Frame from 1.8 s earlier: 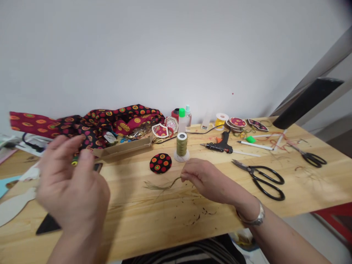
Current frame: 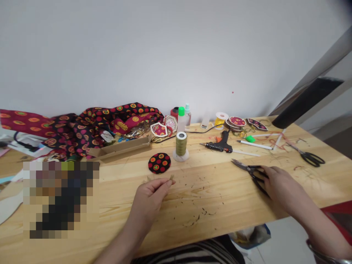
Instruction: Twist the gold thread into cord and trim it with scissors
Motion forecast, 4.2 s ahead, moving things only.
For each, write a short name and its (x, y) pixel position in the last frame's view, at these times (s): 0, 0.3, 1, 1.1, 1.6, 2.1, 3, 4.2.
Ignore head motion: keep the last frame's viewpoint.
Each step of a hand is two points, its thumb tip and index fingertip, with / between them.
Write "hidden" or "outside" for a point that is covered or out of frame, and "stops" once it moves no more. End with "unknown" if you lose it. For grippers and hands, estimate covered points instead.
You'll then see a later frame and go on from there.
gold thread bundle: (171, 180) (172, 181) (170, 181) (169, 181) (170, 182) (171, 182) (165, 179) (160, 166)
large black scissors: (256, 175) (256, 175) (214, 217) (205, 221) (196, 203) (195, 200) (197, 202) (255, 177)
left hand: (174, 180)/(175, 183) (174, 180)/(174, 182) (173, 181)/(174, 182) (171, 182)/(172, 183) (172, 182)/(174, 186) (173, 183)/(176, 181) (165, 178)/(167, 178) (164, 166)/(163, 168)
right hand: (264, 177)/(258, 170) (265, 180)/(257, 171) (216, 237)/(209, 221) (204, 246)/(203, 230) (185, 216)/(198, 212) (187, 209)/(197, 211) (186, 214)/(195, 218) (257, 181)/(259, 187)

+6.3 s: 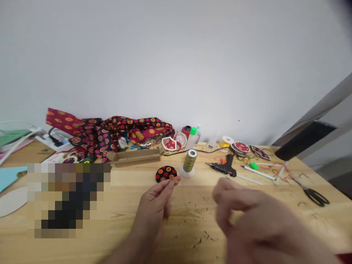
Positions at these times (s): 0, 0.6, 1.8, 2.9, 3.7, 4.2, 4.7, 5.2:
gold thread bundle: (176, 180) (188, 190) (190, 195) (194, 203) (194, 203) (194, 201) (194, 207) (196, 199)
left hand: (177, 181)/(178, 179) (193, 193)/(192, 197) (192, 196)/(191, 211) (195, 202)/(198, 210) (195, 204)/(195, 211) (192, 200)/(189, 218) (196, 207)/(193, 223) (195, 201)/(197, 204)

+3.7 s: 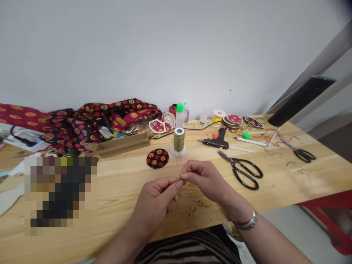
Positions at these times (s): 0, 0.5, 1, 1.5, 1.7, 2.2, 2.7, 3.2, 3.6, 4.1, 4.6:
gold thread bundle: (182, 180) (181, 178) (182, 184) (183, 176) (186, 173) (185, 176) (183, 180) (179, 187) (174, 184) (160, 165) (147, 166)
left hand: (183, 181)/(184, 187) (180, 178)/(178, 194) (184, 184)/(183, 198) (182, 179)/(185, 181) (180, 181)/(184, 183) (176, 175)/(180, 162) (183, 179)/(188, 171) (176, 177)/(179, 177) (165, 168)/(164, 168) (140, 162)/(139, 163) (122, 168)/(118, 168)
right hand: (181, 176)/(183, 181) (183, 180)/(178, 172) (183, 186)/(182, 181) (186, 169)/(189, 171) (193, 161)/(196, 163) (184, 166)/(186, 171) (175, 176)/(177, 177) (181, 168)/(171, 153) (166, 173)/(158, 177) (175, 165)/(172, 172) (181, 157)/(180, 164)

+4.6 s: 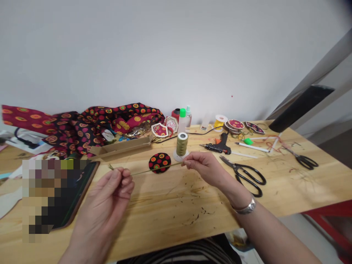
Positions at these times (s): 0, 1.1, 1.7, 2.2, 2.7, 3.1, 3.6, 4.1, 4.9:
gold thread bundle: (151, 170) (177, 172) (176, 173) (170, 175) (163, 192) (165, 193) (172, 193) (172, 190) (173, 180)
left hand: (127, 172)/(123, 172) (175, 177)/(180, 165) (172, 177)/(176, 180) (170, 174)/(172, 176) (167, 175)/(168, 175) (169, 173)/(170, 175) (175, 178)/(178, 180) (174, 177)/(176, 177) (176, 180)/(177, 179)
right hand: (185, 162)/(184, 169) (180, 170)/(177, 178) (189, 164)/(185, 168) (202, 166)/(201, 169) (193, 181)/(192, 187) (214, 159)/(214, 164) (179, 196)/(174, 199) (176, 202)/(174, 208) (186, 185)/(183, 183)

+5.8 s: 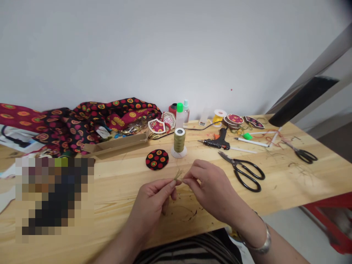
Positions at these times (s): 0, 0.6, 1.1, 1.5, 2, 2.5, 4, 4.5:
gold thread bundle: (178, 177) (180, 179) (177, 181) (176, 185) (177, 183) (179, 184) (170, 181) (169, 178)
large black scissors: (241, 168) (241, 168) (241, 168) (241, 168) (241, 168) (241, 168) (221, 217) (198, 212)
left hand: (178, 181)/(182, 184) (179, 185)/(183, 188) (175, 184)/(179, 188) (178, 187)/(180, 197) (177, 186)/(182, 188) (179, 186)/(183, 186) (172, 178)/(174, 178) (171, 181)/(174, 178)
right hand: (187, 178)/(188, 185) (189, 173)/(187, 177) (180, 194)/(174, 170) (177, 188)/(175, 184) (179, 179)/(179, 184) (181, 181)/(180, 187) (215, 238)/(210, 220) (185, 221)/(197, 224)

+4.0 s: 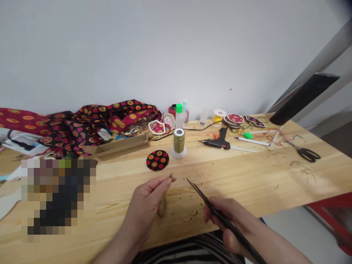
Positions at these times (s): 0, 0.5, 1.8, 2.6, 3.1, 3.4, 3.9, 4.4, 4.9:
gold thread bundle: (169, 182) (169, 179) (159, 194) (161, 191) (165, 185) (170, 175) (179, 177) stops
large black scissors: (220, 216) (197, 211) (207, 225) (259, 173) stops
left hand: (172, 178)/(174, 178) (171, 181)/(173, 179) (155, 170)/(158, 169) (161, 172)/(164, 172) (165, 176)/(169, 175) (171, 173)/(174, 172) (181, 178)/(184, 182) (182, 182)/(183, 191) (180, 182)/(183, 188)
right hand: (214, 237)/(210, 220) (185, 221)/(197, 224) (206, 254)/(217, 236) (224, 170)/(216, 164) (204, 169)/(201, 174) (198, 176)/(197, 182) (186, 177)/(184, 184) (186, 175)/(185, 183) (182, 180)/(177, 178)

